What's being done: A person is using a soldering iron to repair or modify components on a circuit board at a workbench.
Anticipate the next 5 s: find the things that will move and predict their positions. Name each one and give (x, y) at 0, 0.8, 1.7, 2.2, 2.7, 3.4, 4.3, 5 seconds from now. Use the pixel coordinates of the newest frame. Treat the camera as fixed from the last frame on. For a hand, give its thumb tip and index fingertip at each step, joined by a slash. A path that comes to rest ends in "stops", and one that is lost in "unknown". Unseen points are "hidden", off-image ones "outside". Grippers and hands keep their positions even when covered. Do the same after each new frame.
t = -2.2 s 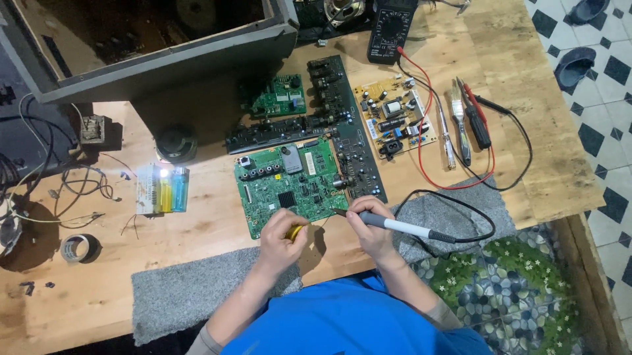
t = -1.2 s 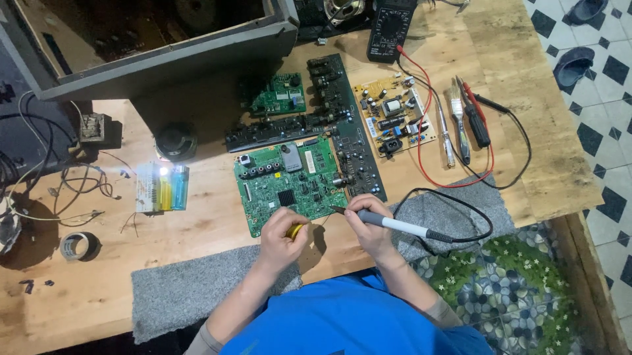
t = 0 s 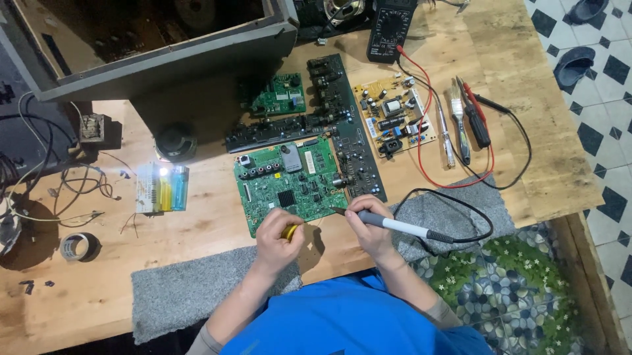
grey and white soldering iron: (391, 224) (388, 226) (411, 223) (391, 182) (380, 198) (379, 195) (380, 196) (425, 177)
yellow solder wire spool: (290, 232) (286, 234) (290, 227) (283, 219) (291, 221) (293, 218) (298, 217) (309, 214)
left hand: (299, 222)/(302, 223) (297, 224)/(299, 226) (302, 219)/(302, 218) (297, 215)/(295, 216) (302, 216)/(301, 218) (304, 211)/(305, 214) (311, 210)/(310, 211) (311, 210)/(314, 203)
right hand: (346, 209)/(351, 211) (340, 212)/(347, 213) (361, 205)/(372, 211) (346, 188)/(357, 182) (339, 194)/(345, 194) (345, 186)/(350, 189) (340, 186)/(348, 188) (389, 176)/(383, 169)

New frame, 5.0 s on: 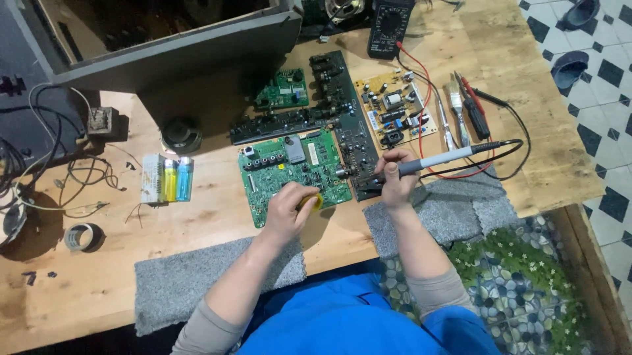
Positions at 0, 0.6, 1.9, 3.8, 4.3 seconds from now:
grey and white soldering iron: (428, 162) (408, 134) (399, 80) hidden (432, 61)
yellow solder wire spool: (313, 201) (309, 156) (319, 111) (279, 85) (304, 71)
left hand: (315, 197)/(318, 191) (310, 145)/(315, 135) (319, 100)/(320, 88) (281, 77)/(281, 70) (312, 68)/(313, 55)
right hand: (392, 160)/(386, 156) (361, 155)/(361, 137) (349, 84)/(351, 87) outside (381, 54)/(386, 46)

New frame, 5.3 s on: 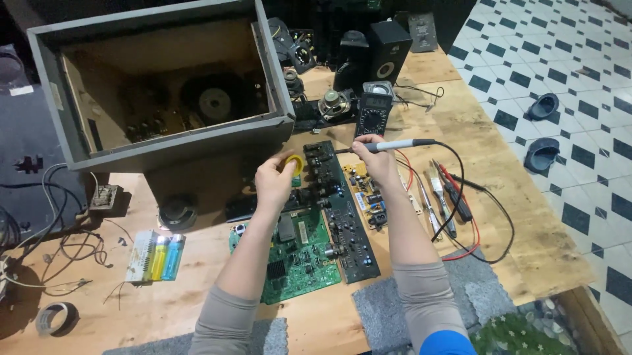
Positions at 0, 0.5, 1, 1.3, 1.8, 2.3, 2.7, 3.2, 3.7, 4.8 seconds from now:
grey and white soldering iron: (383, 146) (361, 154) (359, 153) (359, 154) (359, 155) (355, 158) (354, 158) (358, 156) (355, 157) (352, 160)
left hand: (295, 165)/(294, 153) (296, 171)/(296, 158) (297, 167)/(297, 157) (299, 168)/(298, 159) (300, 170)/(297, 162) (296, 166)/(297, 160) (296, 167)/(298, 161) (290, 163)/(293, 157) (297, 165)/(300, 161) (299, 166)/(303, 163)
right hand: (350, 144)/(354, 140) (342, 158)/(346, 150) (340, 156)/(345, 147) (341, 158)/(346, 149) (341, 158)/(345, 148) (335, 163)/(339, 153) (333, 162)/(339, 153) (337, 157)/(342, 151) (334, 160)/(338, 153) (334, 166)/(337, 159)

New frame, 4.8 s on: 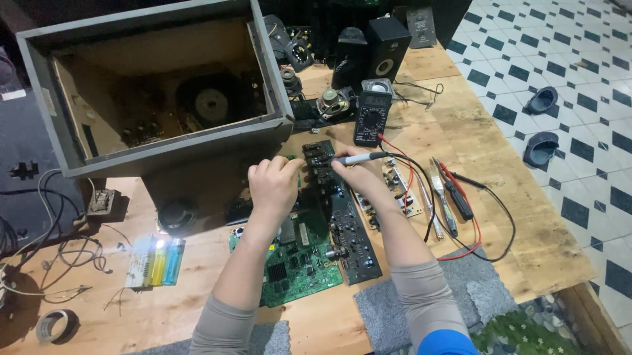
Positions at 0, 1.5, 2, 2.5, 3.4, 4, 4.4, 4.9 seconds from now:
left hand: (298, 166)/(301, 164) (297, 168)/(299, 165) (298, 169)/(300, 166) (298, 170)/(300, 167) (299, 170)/(301, 169) (300, 170)/(302, 170) (301, 170)/(304, 173) (301, 171)/(304, 177)
right hand: (333, 166)/(336, 159) (337, 169)/(338, 163) (335, 170)/(337, 162) (335, 172)/(336, 165) (334, 175)/(336, 169) (340, 172)/(341, 167) (336, 176)/(338, 172) (338, 180)/(340, 175)

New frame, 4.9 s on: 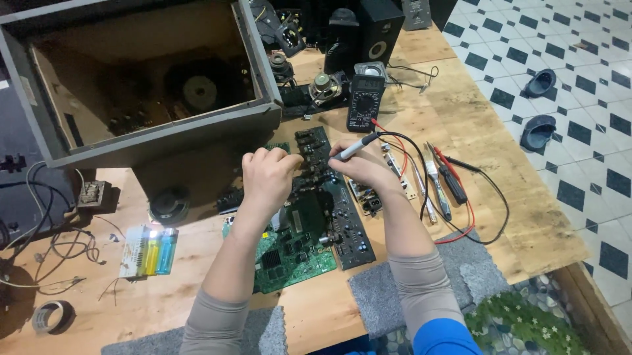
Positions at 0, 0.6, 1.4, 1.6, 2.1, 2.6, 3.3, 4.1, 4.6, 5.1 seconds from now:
grey and white soldering iron: (347, 153) (350, 153) (348, 158) (344, 160) (350, 157) (358, 146) (351, 149) stops
right hand: (331, 165)/(333, 160) (331, 169)/(333, 164) (331, 173)/(330, 168) (330, 177)/(329, 171) (335, 174)/(332, 168) (341, 158)/(341, 150) (333, 162)/(336, 155) stops

